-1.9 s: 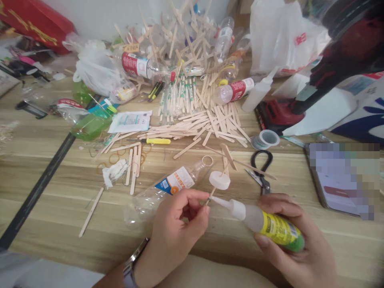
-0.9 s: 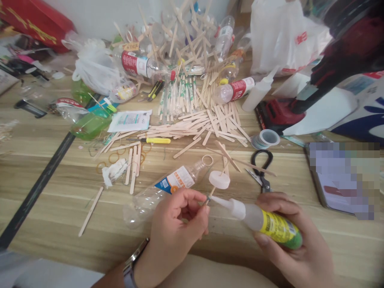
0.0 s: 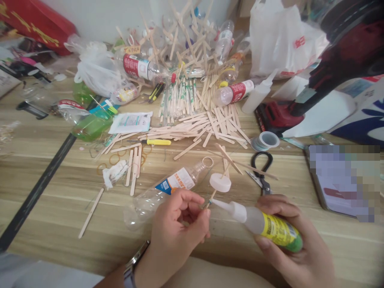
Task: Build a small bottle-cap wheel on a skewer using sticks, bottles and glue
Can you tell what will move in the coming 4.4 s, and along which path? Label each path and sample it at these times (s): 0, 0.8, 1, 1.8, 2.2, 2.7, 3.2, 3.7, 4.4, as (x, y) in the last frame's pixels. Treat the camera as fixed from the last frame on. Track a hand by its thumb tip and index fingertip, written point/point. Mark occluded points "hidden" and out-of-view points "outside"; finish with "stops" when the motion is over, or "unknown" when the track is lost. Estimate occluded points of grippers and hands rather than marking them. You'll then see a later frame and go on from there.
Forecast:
left hand: (211, 212)/(201, 208) (210, 209)/(193, 212) (210, 210)/(193, 212) (212, 212)/(192, 214) stops

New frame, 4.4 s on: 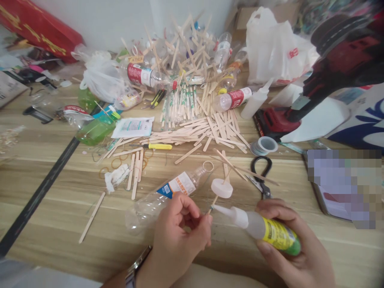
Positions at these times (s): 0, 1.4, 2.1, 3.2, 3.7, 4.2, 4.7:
clear plastic bottle with blue and orange label: (165, 197) (165, 197) (165, 197) (165, 197) (165, 197) (166, 201) (168, 204)
left hand: (214, 215)/(191, 220) (212, 216)/(190, 219) (209, 214)/(197, 217) (213, 215)/(206, 207) (214, 217)/(209, 211) (211, 213)/(205, 208) (213, 216)/(208, 211)

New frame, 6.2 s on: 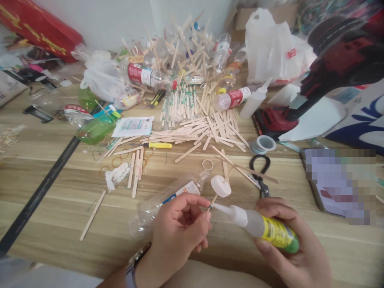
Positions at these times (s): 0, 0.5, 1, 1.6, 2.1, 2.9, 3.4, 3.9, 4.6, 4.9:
left hand: (213, 215)/(208, 209) (209, 210)/(205, 205) (211, 210)/(207, 204) (213, 211)/(208, 206) (211, 210)/(208, 205) (207, 209)/(207, 204) (204, 209)/(208, 207) stops

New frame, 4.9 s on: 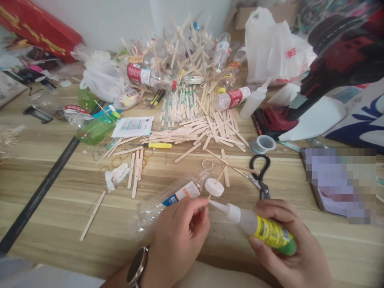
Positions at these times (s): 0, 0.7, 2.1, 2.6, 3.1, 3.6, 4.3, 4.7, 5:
skewer with white bottle cap and stick blades: (213, 190) (211, 195) (211, 188) (209, 190) (212, 184) (213, 182) (211, 183) stops
left hand: (200, 209)/(207, 205) (200, 210)/(202, 214) (201, 209)/(206, 198) (199, 209)/(201, 196) (199, 210)/(206, 181) (200, 209)/(210, 184) (199, 209)/(202, 181) (200, 209)/(205, 185) (200, 209)/(204, 186)

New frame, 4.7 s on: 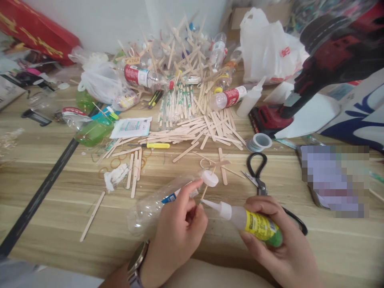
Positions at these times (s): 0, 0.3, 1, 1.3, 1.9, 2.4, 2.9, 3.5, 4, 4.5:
glue bottle with yellow label: (250, 222) (250, 222) (250, 222) (250, 221) (252, 219) (266, 218) (256, 223) (256, 223) (289, 216) (372, 233)
skewer with white bottle cap and stick blades: (208, 181) (208, 181) (208, 182) (209, 182) (213, 183) (208, 180) (212, 181) (211, 182) (205, 176) (202, 173)
left hand: (198, 206)/(202, 184) (198, 207)/(202, 184) (198, 207)/(201, 182) (199, 205)/(200, 182) (202, 202)/(201, 182) (200, 198)/(198, 182) (202, 201)/(200, 183) (203, 201)/(200, 183) (200, 194)/(194, 179) (201, 192)/(190, 176)
right hand: (243, 223)/(246, 212) (244, 223)/(247, 213) (244, 223)/(247, 213) (245, 223)/(249, 213) (246, 218)/(249, 207) (255, 219)/(259, 206) (250, 222)/(253, 211) (248, 222)/(252, 212) (301, 219)/(274, 202) (373, 228)/(315, 197)

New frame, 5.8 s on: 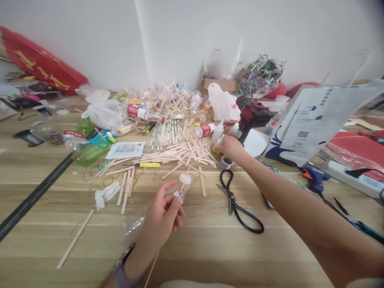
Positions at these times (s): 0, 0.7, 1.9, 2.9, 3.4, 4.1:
skewer with white bottle cap and stick blades: (185, 182) (181, 177) (190, 174) (203, 184) (205, 186) (206, 188)
left hand: (183, 194)/(176, 183) (179, 190)/(174, 181) (190, 187)/(180, 180) (196, 204)/(199, 196) (196, 207)/(201, 200) (194, 209)/(201, 204)
right hand: (213, 142)/(216, 137) (187, 215)/(178, 215) (212, 201)/(203, 202) (199, 193)/(202, 200) (200, 195)/(205, 203) (204, 187)/(202, 202)

